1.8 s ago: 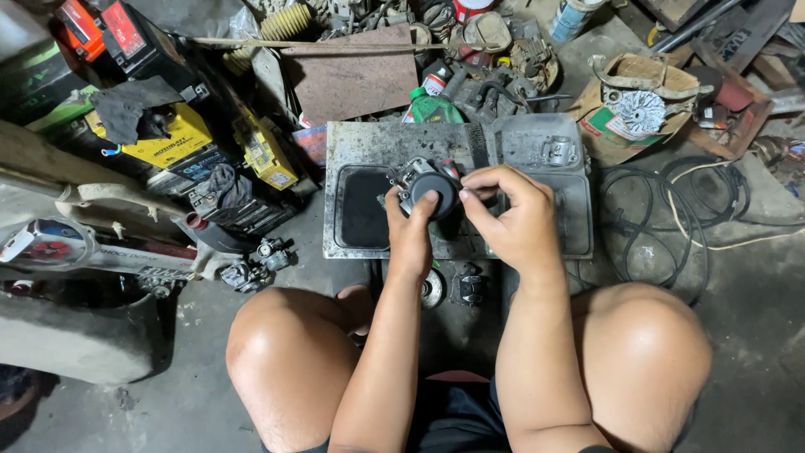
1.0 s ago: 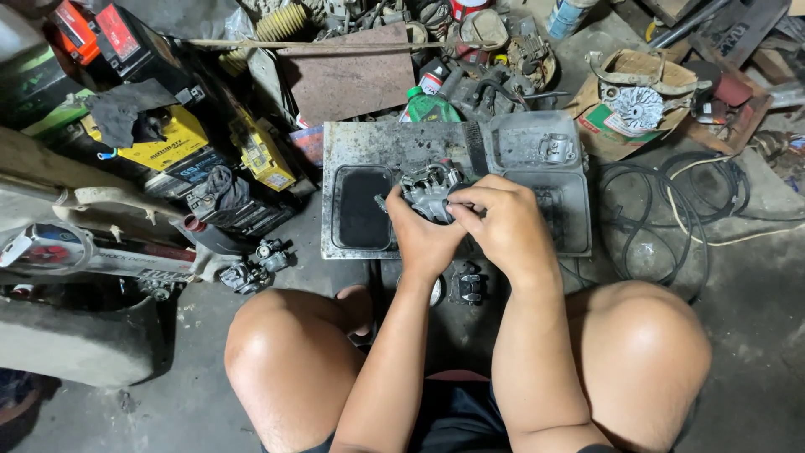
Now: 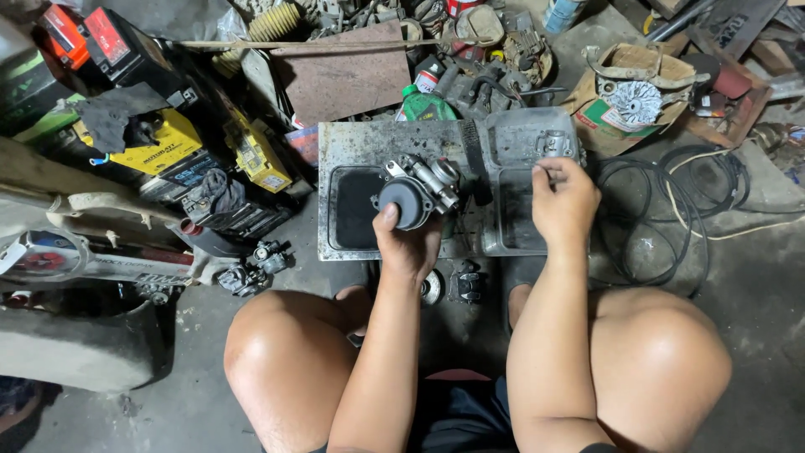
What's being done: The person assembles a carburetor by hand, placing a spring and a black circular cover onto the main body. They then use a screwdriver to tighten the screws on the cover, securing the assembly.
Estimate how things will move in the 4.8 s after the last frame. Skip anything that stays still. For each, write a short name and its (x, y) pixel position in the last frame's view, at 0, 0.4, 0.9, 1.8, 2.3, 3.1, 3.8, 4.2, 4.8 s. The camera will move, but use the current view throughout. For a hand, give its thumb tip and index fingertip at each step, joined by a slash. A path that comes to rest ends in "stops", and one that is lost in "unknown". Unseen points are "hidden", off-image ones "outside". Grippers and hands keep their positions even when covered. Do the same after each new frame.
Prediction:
carburetor with black round cover: (415, 194) (409, 188) (413, 186) (386, 187) (368, 193) (391, 193) (397, 195) (399, 191) (412, 192)
small metal screw: hidden hidden hidden hidden hidden hidden hidden (461, 171) (476, 193)
left hand: (385, 208)/(411, 176) (365, 198)/(408, 162) (369, 188)/(412, 160) (343, 190)/(381, 168) (325, 197)/(358, 177) (395, 210)/(373, 178) (404, 212)/(370, 178) (405, 208)/(369, 180) (418, 210)/(383, 182)
right hand: (535, 172)/(538, 168) (515, 211)/(515, 206) (536, 196)/(534, 196) (526, 187)/(527, 183) (438, 213)/(440, 205) (433, 217)/(439, 216) (427, 204)/(429, 185) (465, 173)/(452, 159) (470, 202)/(471, 163)

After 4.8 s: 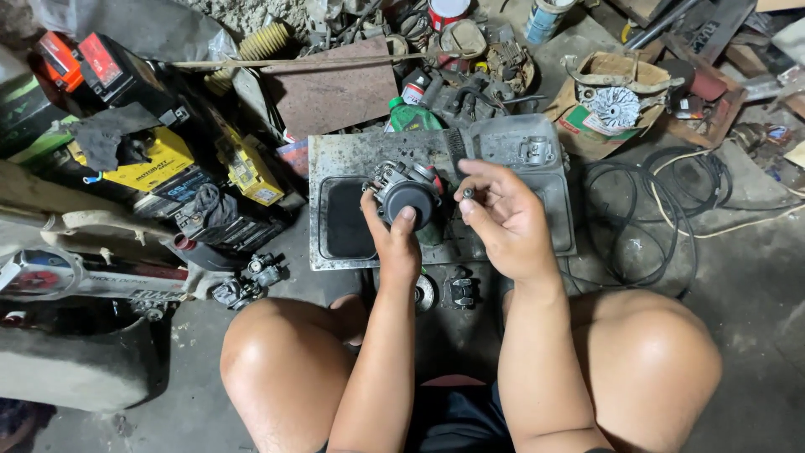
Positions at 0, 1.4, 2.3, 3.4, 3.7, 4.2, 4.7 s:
carburetor with black round cover: (406, 195) (394, 193) (363, 193) (360, 195) (371, 196) (401, 200) (424, 204)
small metal screw: (468, 193) (426, 194) hidden hidden hidden (456, 166) (465, 186)
left hand: (414, 212)/(378, 187) (405, 205)/(373, 186) (368, 199)/(341, 187) (364, 203)/(338, 190) (371, 206)/(347, 195) (404, 208)/(376, 195) (428, 213)/(397, 199)
right hand: (463, 202)/(462, 164) (431, 199)/(422, 189) (430, 219)/(421, 211) (428, 210)/(432, 206) (427, 181)/(429, 172) (454, 171)/(455, 155) (472, 182)/(466, 176)

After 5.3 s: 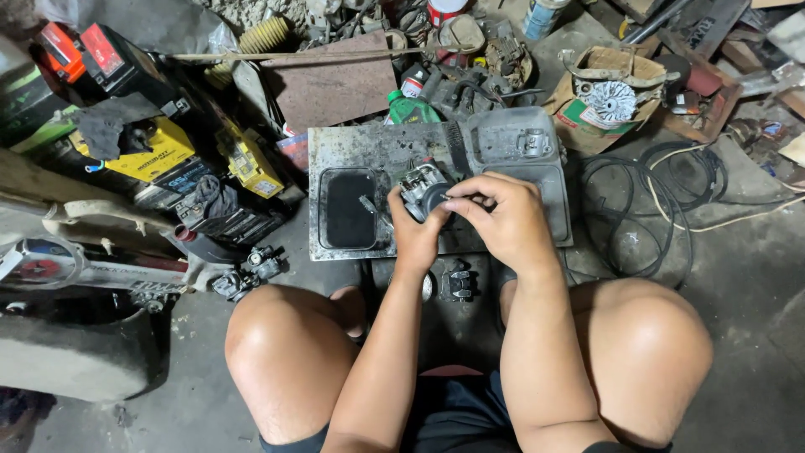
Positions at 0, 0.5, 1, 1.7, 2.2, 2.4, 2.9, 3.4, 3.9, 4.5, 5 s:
carburetor with black round cover: (428, 193) (433, 196) (440, 201) (433, 198) (416, 191) (399, 190) (371, 186) (366, 184) (367, 182) (391, 185) (425, 191)
red and black screwdriver: (432, 168) (432, 168) (432, 168) (432, 168) (432, 168) (432, 168) (432, 168) (432, 168) (432, 167) (464, 122) (548, 135)
small metal screw: (447, 198) (448, 208) (453, 213) (435, 211) hidden hidden hidden hidden hidden hidden hidden
left hand: (448, 205)/(408, 185) (458, 215)/(408, 183) (466, 219)/(420, 187) (456, 213)/(413, 186) (419, 201)/(392, 185) (402, 192)/(390, 182) (370, 185)/(366, 184) (368, 183)/(358, 176) (369, 183)/(356, 175) (391, 186)/(369, 183) (431, 195)/(400, 190)
right hand: (449, 204)/(448, 195) (456, 213)/(451, 208) (457, 219)/(459, 215) (443, 215)/(440, 209) (488, 170)/(487, 161) (496, 167)/(484, 158) (475, 175)/(474, 155) (446, 205)/(452, 195) (448, 206)/(454, 188) (488, 141)/(459, 148) (552, 164)/(519, 150)

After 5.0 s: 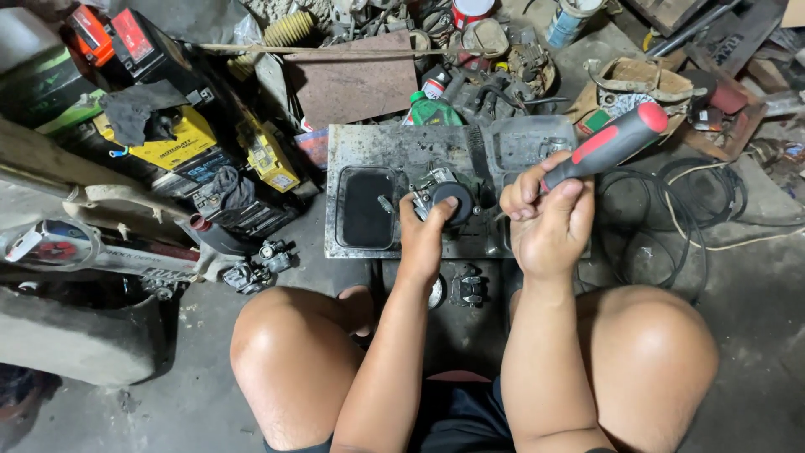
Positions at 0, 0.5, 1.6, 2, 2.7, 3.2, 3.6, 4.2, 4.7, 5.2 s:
red and black screwdriver: (594, 152) (601, 159) (590, 155) (547, 177) (596, 210) (609, 232) (596, 226) (590, 247) (590, 248) (572, 254)
left hand: (451, 202)/(418, 195) (468, 206)/(435, 194) (460, 204)/(428, 195) (450, 199)/(416, 193) (451, 209)/(425, 195) (456, 208)/(426, 201) (461, 213)/(425, 202) (460, 216)/(434, 201) (453, 215)/(428, 201) (451, 214)/(425, 200)
right hand: (584, 179)/(548, 162) (572, 185)/(543, 168) (571, 184)/(540, 163) (501, 195)/(527, 165) (507, 197)/(595, 151) (556, 205)/(606, 198) (614, 219)/(585, 187) (612, 241)/(561, 205) (614, 248)/(556, 201) (589, 250)/(555, 179)

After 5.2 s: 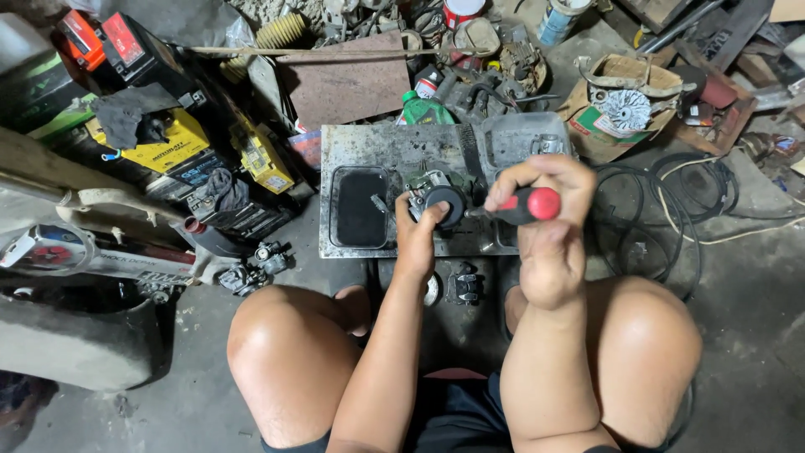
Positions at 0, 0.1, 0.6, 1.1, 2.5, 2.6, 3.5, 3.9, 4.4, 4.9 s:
carburetor with black round cover: (435, 200) (433, 201) (436, 199) (443, 202) (444, 199) (444, 198) (433, 192) (437, 194) (447, 196) (451, 195)
red and black screwdriver: (521, 206) (512, 205) (529, 209) (549, 213) (555, 219) (539, 212) (507, 187) (508, 196) (526, 211) (559, 205)
left hand: (443, 206)/(417, 193) (440, 206)/(413, 193) (440, 206)/(417, 191) (448, 211)/(425, 194) (448, 212)/(426, 187) (447, 212)/(425, 187) (435, 197)/(414, 184) (440, 202)/(420, 184) (452, 205)/(426, 186) (461, 200)/(435, 188)
right hand: (570, 229)/(537, 163) (553, 214)/(507, 186) (575, 221)/(534, 187) (604, 219)/(560, 187) (555, 237)/(574, 204) (621, 252)/(564, 189) (505, 207)/(522, 177) (533, 201)/(497, 178) (511, 223)/(535, 200) (610, 218)/(569, 164)

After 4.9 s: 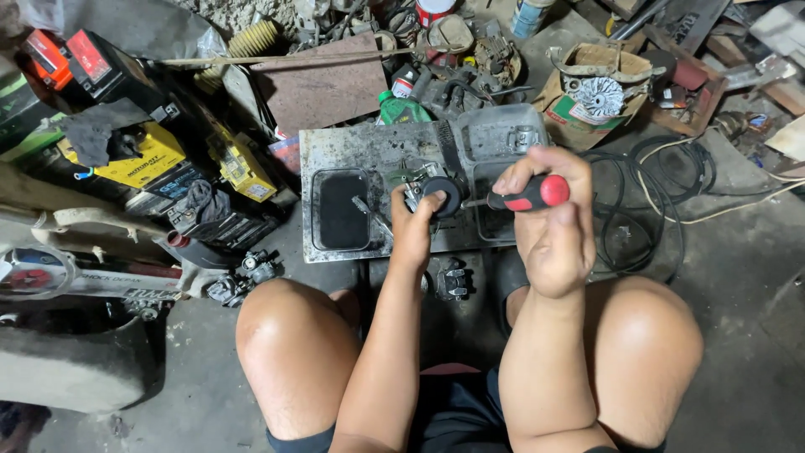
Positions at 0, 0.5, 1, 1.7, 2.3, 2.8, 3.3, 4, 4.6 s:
carburetor with black round cover: (431, 193) (434, 195) (427, 198) (408, 196) (412, 193) (429, 194) (437, 193) (447, 195) (443, 195)
red and black screwdriver: (527, 194) (536, 196) (520, 191) (468, 184) (476, 181) (504, 177) (531, 177) (536, 188) (546, 196)
left hand: (441, 197)/(416, 186) (445, 202)/(422, 186) (432, 208)/(410, 189) (412, 201)/(386, 188) (418, 195)/(397, 186) (433, 196)/(414, 187) (443, 198)/(421, 185) (456, 202)/(432, 187) (454, 201)/(427, 187)
right hand: (575, 204)/(535, 154) (573, 211)/(545, 175) (510, 189)/(537, 169) (469, 193)/(468, 172) (515, 174)/(471, 166) (543, 175)/(513, 158) (589, 185)/(545, 147) (530, 201)/(541, 166) (548, 203)/(565, 175)

